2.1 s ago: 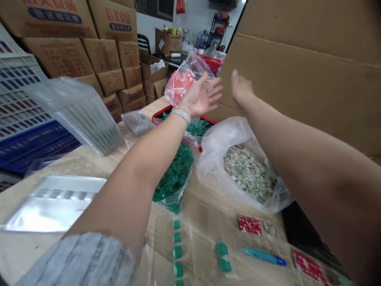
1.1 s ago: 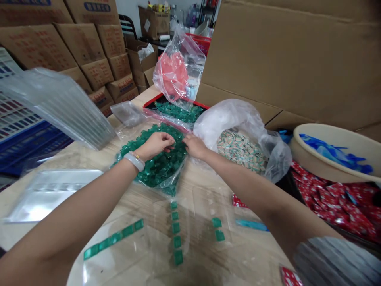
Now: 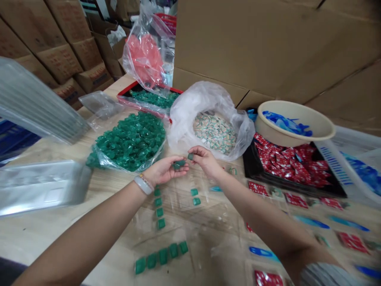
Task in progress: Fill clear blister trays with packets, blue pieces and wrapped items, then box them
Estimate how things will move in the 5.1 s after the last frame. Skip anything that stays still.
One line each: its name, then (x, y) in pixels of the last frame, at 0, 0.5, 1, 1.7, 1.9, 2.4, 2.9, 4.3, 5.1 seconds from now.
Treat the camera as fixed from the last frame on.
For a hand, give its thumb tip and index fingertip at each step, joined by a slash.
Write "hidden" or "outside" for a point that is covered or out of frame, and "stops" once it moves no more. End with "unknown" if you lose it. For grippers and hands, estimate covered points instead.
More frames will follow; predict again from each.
green square piece: (190, 156) (192, 164) (188, 166) (190, 167) (188, 169) (189, 167) stops
green square piece: (181, 164) (182, 164) (180, 167) (183, 168) (183, 168) (181, 168) (178, 168) (191, 175) (189, 172)
green square piece: (176, 166) hidden hidden hidden hidden hidden hidden (178, 179) (195, 189)
left hand: (183, 159)/(188, 159) (189, 167)/(190, 161) (183, 169)/(187, 164) (185, 172)/(188, 168) (185, 172)/(189, 169) (188, 171)/(190, 169) (181, 168)/(184, 164) (180, 185)/(184, 177) (198, 192)/(198, 187)
right hand: (191, 157)/(190, 153) (194, 166)/(191, 163) (192, 167)/(187, 166) (193, 168)/(189, 167) (192, 171)/(186, 170) (191, 167)/(189, 170) (190, 93)/(189, 93) (194, 177)/(189, 178) (199, 191)/(198, 190)

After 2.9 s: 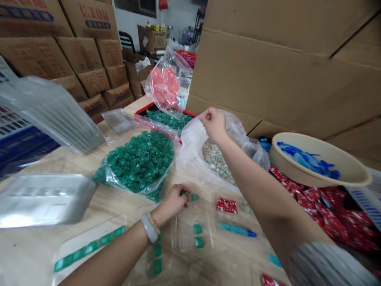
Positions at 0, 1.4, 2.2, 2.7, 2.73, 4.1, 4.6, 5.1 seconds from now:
green square piece: (183, 193) (196, 205) (195, 200) stops
green square piece: hidden (182, 208) (201, 227) (201, 230) (202, 228) (194, 207) stops
left hand: (187, 196)/(191, 191) (184, 217)/(189, 207) (205, 233)/(204, 226) (204, 229)/(202, 235) (203, 227)/(202, 234) (181, 107)/(180, 110) (162, 162)/(164, 159) (160, 156)/(164, 152)
right hand: (203, 120)/(203, 120) (199, 209)/(194, 208) (206, 230)/(204, 229) (204, 237)/(200, 227) (203, 236)/(199, 228) (203, 193)/(198, 189) (173, 158)/(170, 157) (198, 170)/(195, 164)

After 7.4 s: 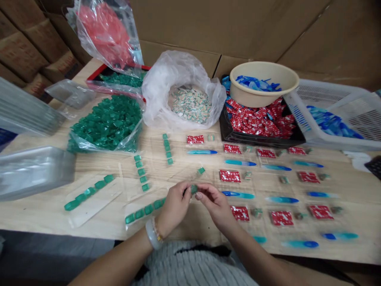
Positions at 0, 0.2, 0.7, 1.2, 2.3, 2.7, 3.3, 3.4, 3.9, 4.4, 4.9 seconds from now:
clear blister tray: (192, 180) (192, 180) (192, 180) (192, 180) (192, 180) (192, 180) (188, 192) (190, 191) (193, 187) stops
green square piece: (194, 189) (195, 188) (193, 174) (196, 178) stops
green square piece: hidden hidden (184, 182) (190, 186) (190, 191) (189, 183) stops
left hand: (193, 188)/(195, 194) (192, 189)/(194, 189) (185, 184)/(186, 178) (189, 185)/(192, 189) (189, 191)/(191, 188) (185, 187)/(188, 183) (180, 188)/(184, 186) (174, 183)/(176, 176) (109, 102)/(110, 102) (120, 106)/(123, 104) (107, 108)/(111, 103)
right hand: (197, 195)/(195, 188) (200, 188)/(198, 186) (196, 177)/(196, 176) (191, 187)/(189, 187) (193, 192)/(191, 191) (191, 186)/(189, 186) (190, 185)/(188, 180) (191, 181)/(189, 174) (131, 111)/(127, 111) stops

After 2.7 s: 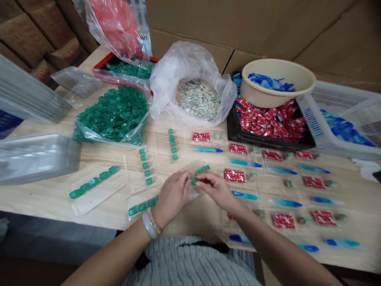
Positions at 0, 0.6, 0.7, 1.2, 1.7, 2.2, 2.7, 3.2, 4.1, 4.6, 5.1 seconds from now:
green square piece: hidden hidden hidden hidden hidden hidden hidden hidden (190, 182) (179, 198) (185, 208)
left hand: (190, 183)/(193, 179) (185, 184)/(189, 182) (180, 179)/(182, 171) (116, 92)/(117, 92) (126, 97)/(130, 95) (115, 98)/(118, 93) (129, 129)/(131, 125) (146, 143)/(147, 138) (177, 198)/(188, 191) (166, 191)/(173, 188) (180, 209)/(187, 207)
right hand: (196, 183)/(195, 182) (195, 181)/(192, 176) (196, 177)/(194, 170) (138, 103)/(134, 103) (140, 104)/(136, 101) (138, 103)/(136, 104) (139, 102)/(137, 101) (137, 95)/(137, 99) (195, 178)/(193, 178) (182, 205)/(178, 198) (188, 205)/(191, 204)

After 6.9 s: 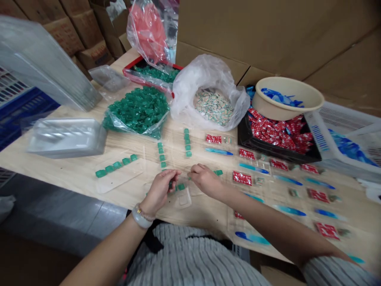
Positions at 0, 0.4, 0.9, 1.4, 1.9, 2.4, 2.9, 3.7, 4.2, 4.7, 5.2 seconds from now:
green square piece: hidden hidden hidden (202, 173) (198, 176) (204, 181) (200, 181) (187, 175) (194, 179) stops
green square piece: hidden hidden hidden hidden hidden hidden hidden hidden (157, 153) (96, 133) (104, 138)
left hand: (178, 170)/(180, 173) (187, 181)/(191, 180) (191, 180)/(193, 185) (198, 173)/(199, 176) (196, 171)/(196, 174) (204, 176)/(203, 180) (202, 177)/(199, 172) (184, 176)/(186, 170) (145, 157)/(144, 143) (57, 130)/(59, 125) (74, 147)/(79, 143)
right hand: (194, 178)/(190, 179) (198, 174)/(194, 169) (193, 178)/(194, 176) (197, 175)/(197, 174) (201, 173)/(200, 172) (206, 178)/(210, 181) (205, 183)/(201, 181) (192, 178)/(191, 178) (146, 155)/(150, 155) (70, 130)/(66, 127) (81, 134)/(82, 133)

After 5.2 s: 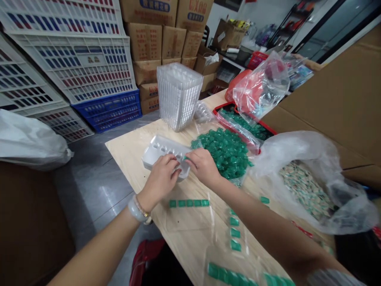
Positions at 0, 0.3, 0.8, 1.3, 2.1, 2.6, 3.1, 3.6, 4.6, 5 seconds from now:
green square piece: hidden hidden hidden (223, 141) (186, 160) stops
green square piece: hidden hidden hidden hidden (182, 168) (185, 163) (179, 154) (181, 160) stops
left hand: (178, 170)/(182, 168) (193, 180)/(197, 173) (216, 149)/(215, 150) (227, 142)/(228, 141) (183, 169)/(184, 167) (185, 162)/(190, 161) (171, 156)/(177, 145) (180, 154)/(184, 140) (219, 144)/(223, 140) (187, 144)/(187, 141)
right hand: (186, 160)/(183, 157) (191, 161)/(188, 156) (218, 147)/(214, 145) (224, 142)/(225, 141) (190, 162)/(188, 160) (187, 162)/(184, 160) (181, 155)/(179, 153) (197, 153)/(198, 143) (225, 147)/(223, 142) (182, 151)/(184, 148)

